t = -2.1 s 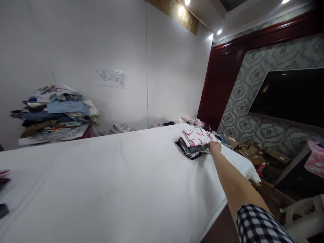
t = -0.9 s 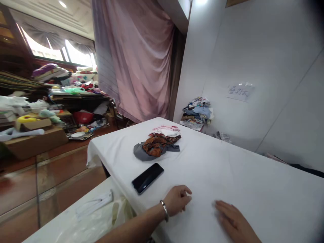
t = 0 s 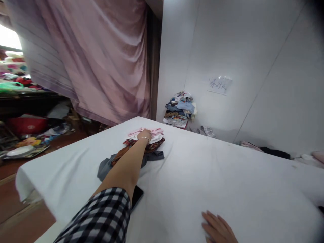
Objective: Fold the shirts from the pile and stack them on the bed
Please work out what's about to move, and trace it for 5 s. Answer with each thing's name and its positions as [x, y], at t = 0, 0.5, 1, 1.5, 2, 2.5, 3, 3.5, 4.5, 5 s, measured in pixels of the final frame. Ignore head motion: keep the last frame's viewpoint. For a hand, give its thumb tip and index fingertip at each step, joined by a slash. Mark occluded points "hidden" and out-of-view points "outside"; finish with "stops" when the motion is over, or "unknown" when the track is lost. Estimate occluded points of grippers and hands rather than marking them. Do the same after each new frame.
pink polka-dot shirt: [150, 132] [167, 126] [228, 198] [235, 202] [219, 205] [229, 212] [220, 213] [215, 209] [203, 204] [194, 196]
left hand: [151, 135]/[151, 133] [169, 126]/[172, 126] [209, 211]/[210, 203] [220, 177]/[215, 183] [176, 188]/[173, 184] [197, 205]/[195, 205] [166, 169]/[163, 161] [198, 184]/[193, 185] [210, 185]/[209, 184] [200, 221]/[203, 209]
right hand: [208, 240]/[202, 227] [211, 237]/[207, 217] [238, 213]/[235, 196] [259, 217]/[253, 203] unknown

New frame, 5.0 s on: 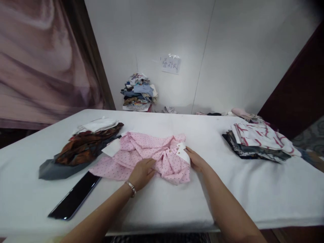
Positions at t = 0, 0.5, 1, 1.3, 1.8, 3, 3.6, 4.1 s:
pink polka-dot shirt: [149, 157] [166, 152] [167, 154] [162, 154] [164, 162] [163, 162] [164, 158] [161, 163]
left hand: [154, 169]/[157, 162] [147, 171]/[150, 161] [152, 160]/[155, 151] [150, 159]/[158, 154] [142, 193]/[147, 186] [139, 124]/[140, 125] [133, 167]/[135, 164] [130, 199]/[137, 192]
right hand: [183, 149]/[181, 146] [219, 135]/[220, 129] [185, 171]/[181, 160] [193, 173]/[188, 174] [201, 182]/[196, 180] [180, 125]/[180, 125] [189, 170]/[185, 159] [197, 196]/[189, 194]

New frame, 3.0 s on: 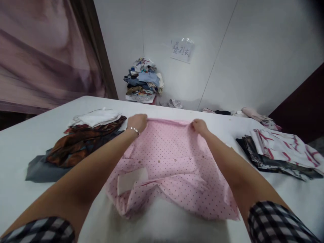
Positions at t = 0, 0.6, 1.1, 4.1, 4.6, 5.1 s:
pink polka-dot shirt: [170, 165] [174, 165] [173, 174] [170, 161] [163, 151] [164, 153]
left hand: [146, 121]/[146, 120] [139, 175]/[140, 169] [134, 215]/[143, 207] [127, 178]/[115, 183] [140, 145]/[134, 151] [122, 153]/[117, 154]
right hand: [191, 125]/[190, 124] [205, 185]/[199, 169] [221, 227]/[209, 222] unknown

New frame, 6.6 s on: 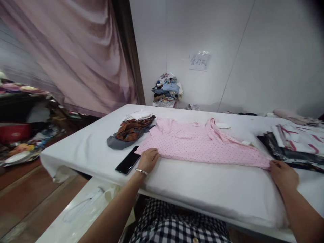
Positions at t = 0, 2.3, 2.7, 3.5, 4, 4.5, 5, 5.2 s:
pink polka-dot shirt: [190, 143] [193, 143] [188, 140] [185, 140] [183, 140] [181, 141] [182, 140] [184, 141]
left hand: [158, 154]/[159, 153] [149, 134]/[147, 134] [156, 136]/[154, 136] [169, 142]/[166, 137] stops

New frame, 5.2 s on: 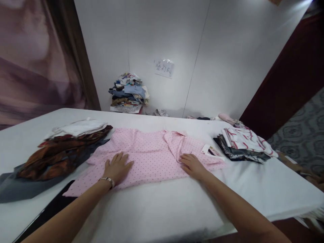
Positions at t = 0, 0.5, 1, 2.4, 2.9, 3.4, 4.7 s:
left hand: [131, 160]/[127, 155] [179, 139]/[178, 138] [183, 130]/[182, 131] [117, 155]/[115, 150] [102, 138]/[100, 137] unknown
right hand: [183, 165]/[179, 161] [200, 165]/[196, 159] [199, 165]/[195, 159] [200, 166]/[197, 158] [204, 163]/[198, 155] [211, 165]/[204, 159] [197, 160]/[197, 154]

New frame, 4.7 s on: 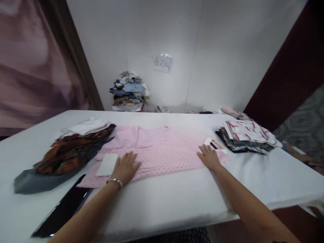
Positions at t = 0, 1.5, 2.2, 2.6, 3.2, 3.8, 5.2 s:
pink polka-dot shirt: [157, 153] [155, 152] [154, 154] [152, 157] [153, 157] [154, 154] [160, 157]
left hand: [138, 163]/[136, 154] [139, 164]/[137, 156] [139, 164]/[137, 156] [139, 164]/[136, 156] [139, 164]/[137, 156] [139, 164]/[137, 156] [137, 134]/[135, 130]
right hand: [198, 153]/[199, 147] [176, 114]/[177, 115] [168, 134]/[168, 134] [145, 136]/[151, 136] [152, 136]/[153, 136] [182, 81]/[182, 81] [183, 124]/[184, 125]

